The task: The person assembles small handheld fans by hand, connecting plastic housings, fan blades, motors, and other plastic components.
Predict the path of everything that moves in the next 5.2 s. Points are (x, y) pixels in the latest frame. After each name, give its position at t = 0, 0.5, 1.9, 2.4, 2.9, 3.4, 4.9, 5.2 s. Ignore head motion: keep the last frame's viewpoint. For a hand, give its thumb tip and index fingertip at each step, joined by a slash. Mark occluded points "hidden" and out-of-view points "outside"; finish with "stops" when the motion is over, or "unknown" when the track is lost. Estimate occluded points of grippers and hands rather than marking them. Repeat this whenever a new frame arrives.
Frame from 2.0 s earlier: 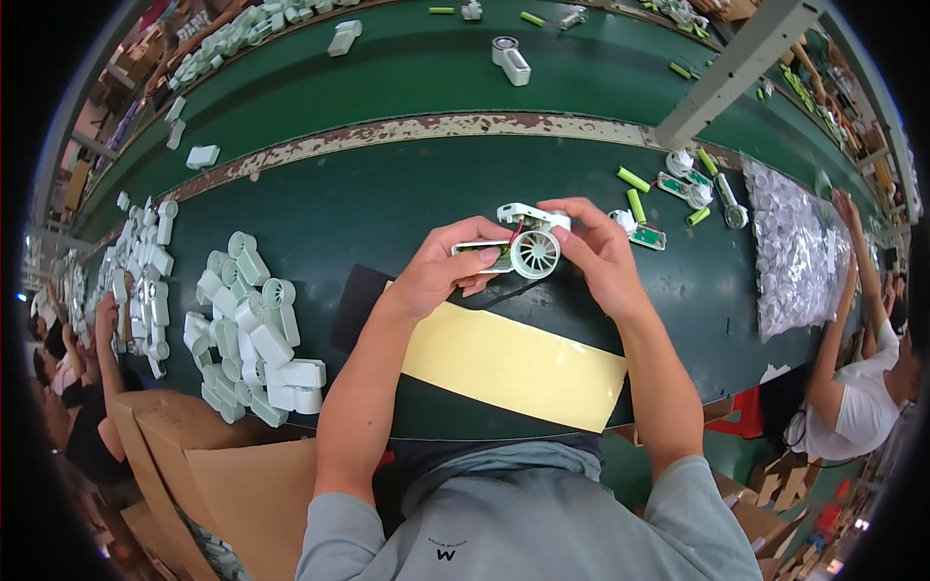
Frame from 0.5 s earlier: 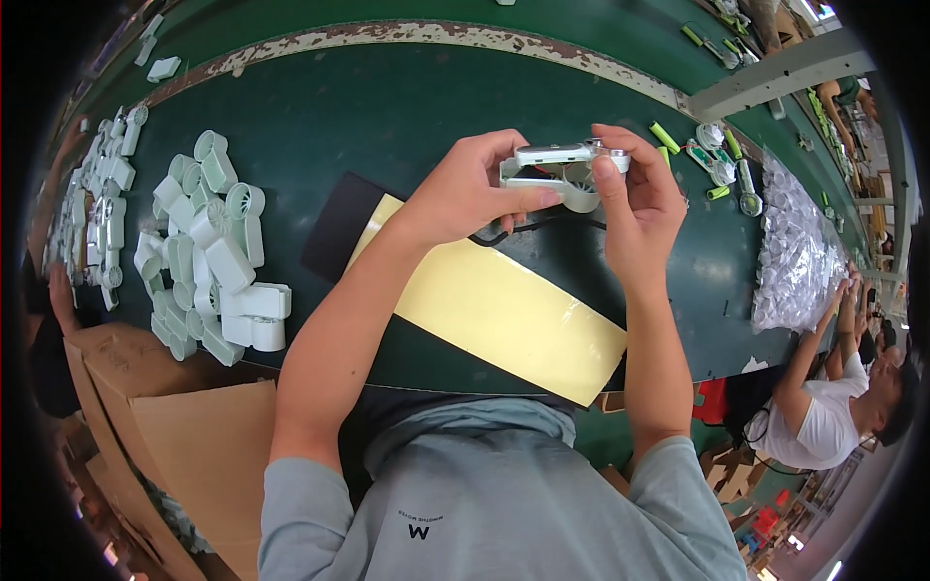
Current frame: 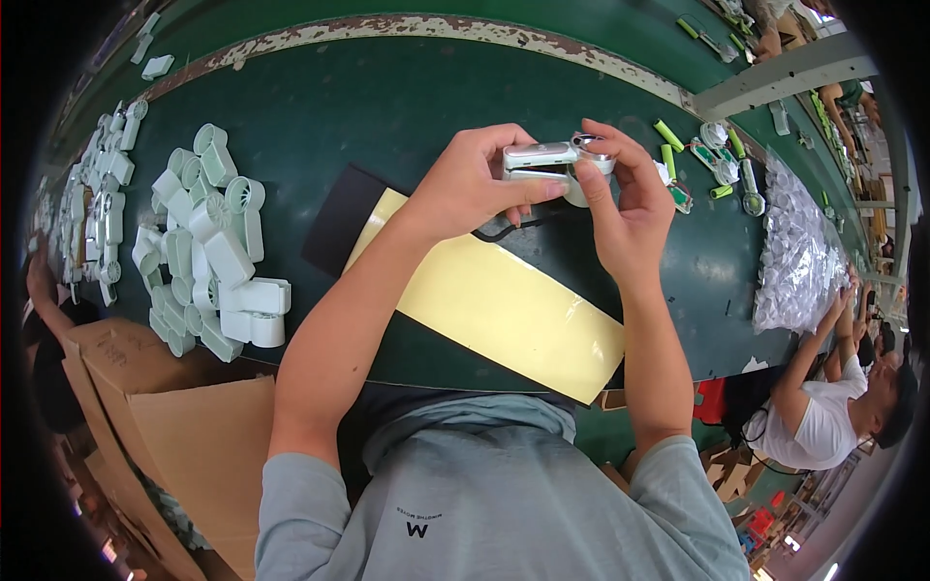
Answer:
mint plastic fan housing: (552, 180) (554, 175) (612, 192) (625, 193) (629, 212) (626, 214) (632, 219) (633, 233)
silver fan front panel with motor and circuit board: (555, 153) (557, 155) (592, 224) (591, 224) (583, 242) (578, 244) hidden hidden
left hand: (561, 190)/(545, 171) (559, 185)/(549, 160) (579, 233)/(581, 179) (586, 232)/(592, 175) (594, 252)/(587, 203) (593, 253)/(594, 204) (584, 251)/(594, 201) (578, 263)/(597, 215)
right hand: (582, 168)/(592, 147) (578, 175)/(591, 158) (652, 167)/(613, 170) (661, 175)/(616, 174) (668, 175)/(620, 189) (660, 182)/(622, 196) (652, 200)/(615, 193) (665, 206)/(616, 206)

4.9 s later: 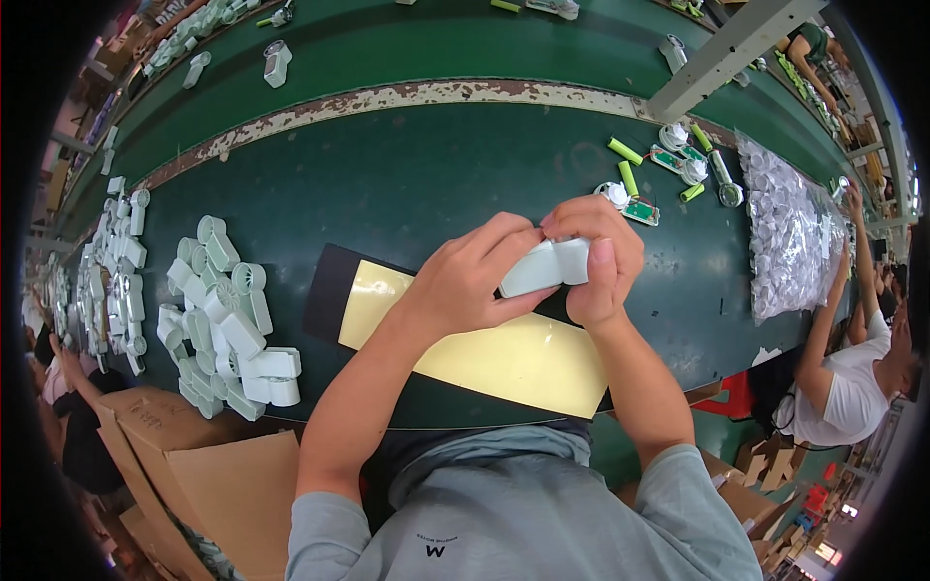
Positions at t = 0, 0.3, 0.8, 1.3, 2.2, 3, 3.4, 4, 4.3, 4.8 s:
mint plastic fan housing: (546, 264) (551, 277) (536, 244) (528, 236) (539, 228) (438, 16) (420, 25) stops
silver fan front panel with motor and circuit board: hidden hidden (542, 242) (549, 242) (560, 251) hidden hidden hidden hidden hidden
silver fan front panel with motor and circuit board: (554, 6) (554, 6) (554, 6) (554, 6) (554, 6) (554, 6) outside (508, 12) (569, 165) (606, 264)
green wired battery: (506, 4) (506, 4) (506, 4) (506, 4) (506, 4) (506, 4) (506, 4) outside (394, 173) (487, 231)
left hand: (547, 287)/(544, 241) (544, 299)/(547, 254) (522, 259)/(533, 218) (530, 257)/(534, 233) (535, 265)/(535, 211) (456, 185)/(457, 176) (484, 201)/(477, 187) (484, 197)/(478, 181) (471, 168)/(461, 161) (251, 285)/(200, 272)
right hand: (591, 231)/(558, 230) (604, 233)/(564, 242) (596, 194)/(560, 176) (575, 207)/(553, 197) (615, 205)/(559, 189) (453, 54)/(450, 55) (480, 10)/outside (526, 23)/(534, 16) (615, 153)/(587, 146) (519, 285)/(518, 235)

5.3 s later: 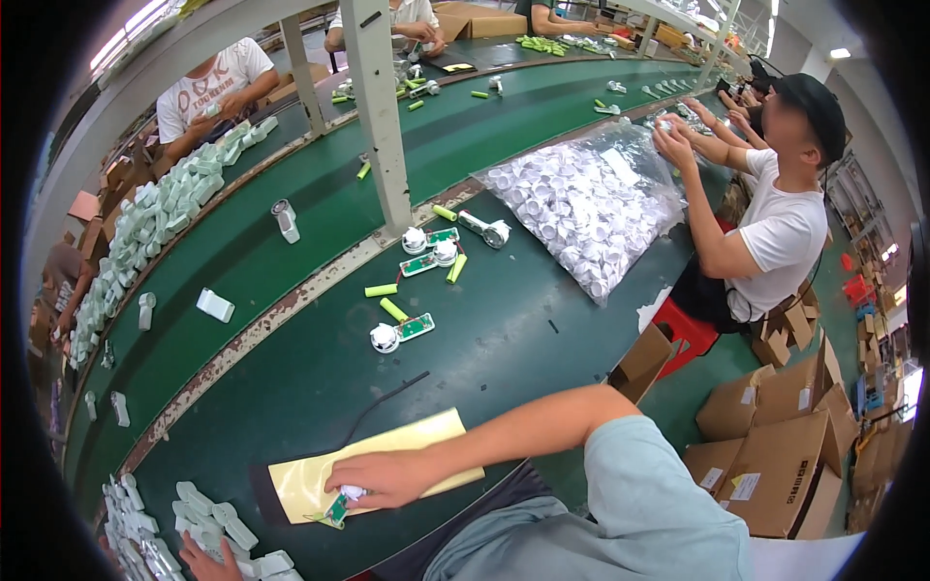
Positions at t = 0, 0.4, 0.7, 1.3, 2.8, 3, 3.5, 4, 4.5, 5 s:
silver fan front panel with motor and circuit board: (344, 501) (325, 463) (329, 420) (334, 427) (348, 395) (345, 395) (351, 398) (207, 428) (195, 439) (196, 436)
mint plastic fan housing: hidden (191, 535) (217, 475) (336, 452) (348, 422) (345, 423) (359, 435) (219, 409) (204, 421) (210, 420)
green wired battery: (315, 517) (310, 478) (308, 449) (332, 477) (341, 437) (338, 433) (347, 444) hidden hidden hidden
left hand: (231, 541)/(188, 530) (210, 528)/(178, 509) (195, 445)/(199, 435) (318, 426)/(348, 412) (335, 433)/(346, 396) (332, 434)/(344, 399) (352, 439)/(368, 415) (222, 420)/(227, 405) (206, 426)/(208, 409) (216, 427)/(212, 411)
right hand: (354, 508)/(335, 492) (331, 467)/(318, 441) (333, 428)/(325, 401) (351, 441)/(329, 422) (373, 390)/(356, 374) (369, 390)/(353, 375) (375, 393)/(359, 364) (351, 425)/(336, 413) (297, 497)/(290, 472) (286, 488)/(280, 470)

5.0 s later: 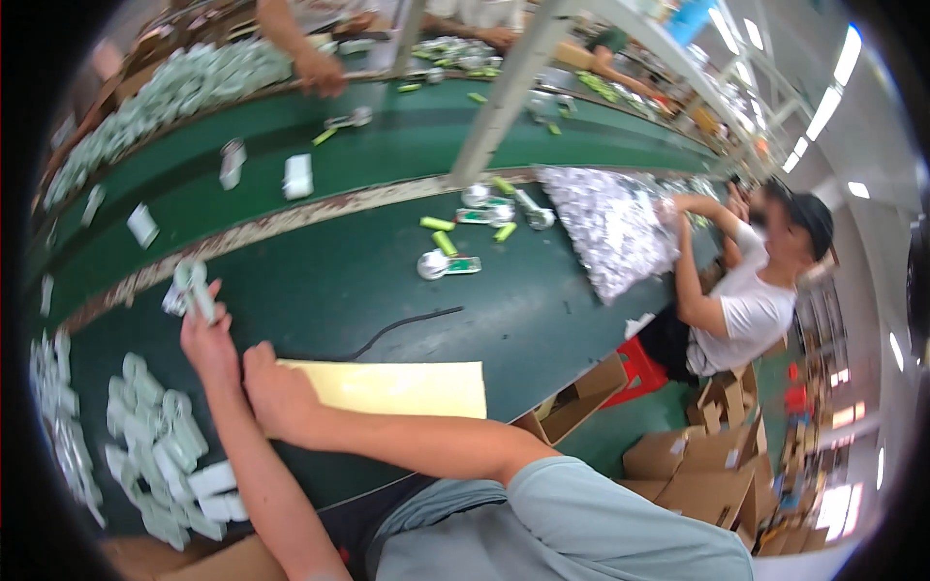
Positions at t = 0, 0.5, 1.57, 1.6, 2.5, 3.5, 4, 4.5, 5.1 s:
silver fan front panel with motor and circuit board: (174, 301) (180, 294) (286, 275) (285, 276) (333, 295) (340, 290) (357, 301) (372, 296) (362, 307)
mint plastic fan housing: (196, 289) (202, 285) (306, 294) (305, 293) (350, 330) (353, 327) (369, 328) stops
green wired battery: hidden hidden hidden hidden (339, 339) (350, 333) (355, 330) hidden hidden
left hand: (202, 299)/(201, 281) (205, 289)/(208, 276) (307, 300)/(321, 301) (306, 300)/(320, 302) (366, 346)/(363, 311) (347, 339)/(365, 324) (350, 335)/(365, 306) (355, 327)/(365, 319) (380, 331)/(370, 320)
right hand: (262, 390)/(263, 366) (264, 370)/(260, 355) (337, 409)/(337, 400) (337, 409)/(337, 401) (371, 327)/(361, 307) (365, 334)/(362, 325) (388, 275)/(365, 269) (391, 287)/(384, 273) (381, 304)/(379, 284)

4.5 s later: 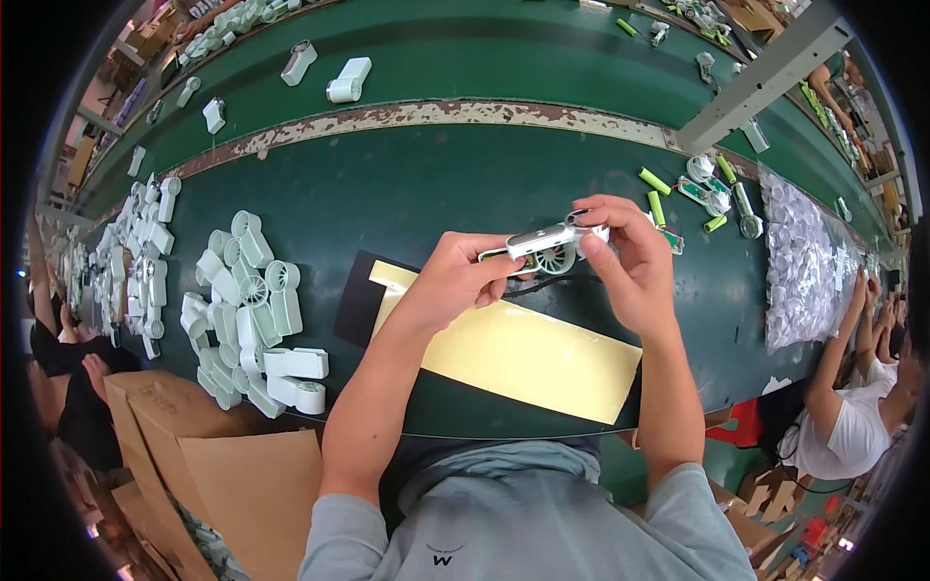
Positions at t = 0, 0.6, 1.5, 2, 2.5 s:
silver fan front panel with motor and circuit board: (555, 235) (539, 245) (539, 237) (536, 239) (531, 238)
left hand: (521, 262)/(534, 255) (550, 279)/(540, 260) (543, 271)/(535, 256) stops
right hand: (585, 237)/(582, 216) (566, 251)/(572, 227) (563, 248)/(573, 227) (563, 253)/(570, 232) (556, 257)/(564, 238)

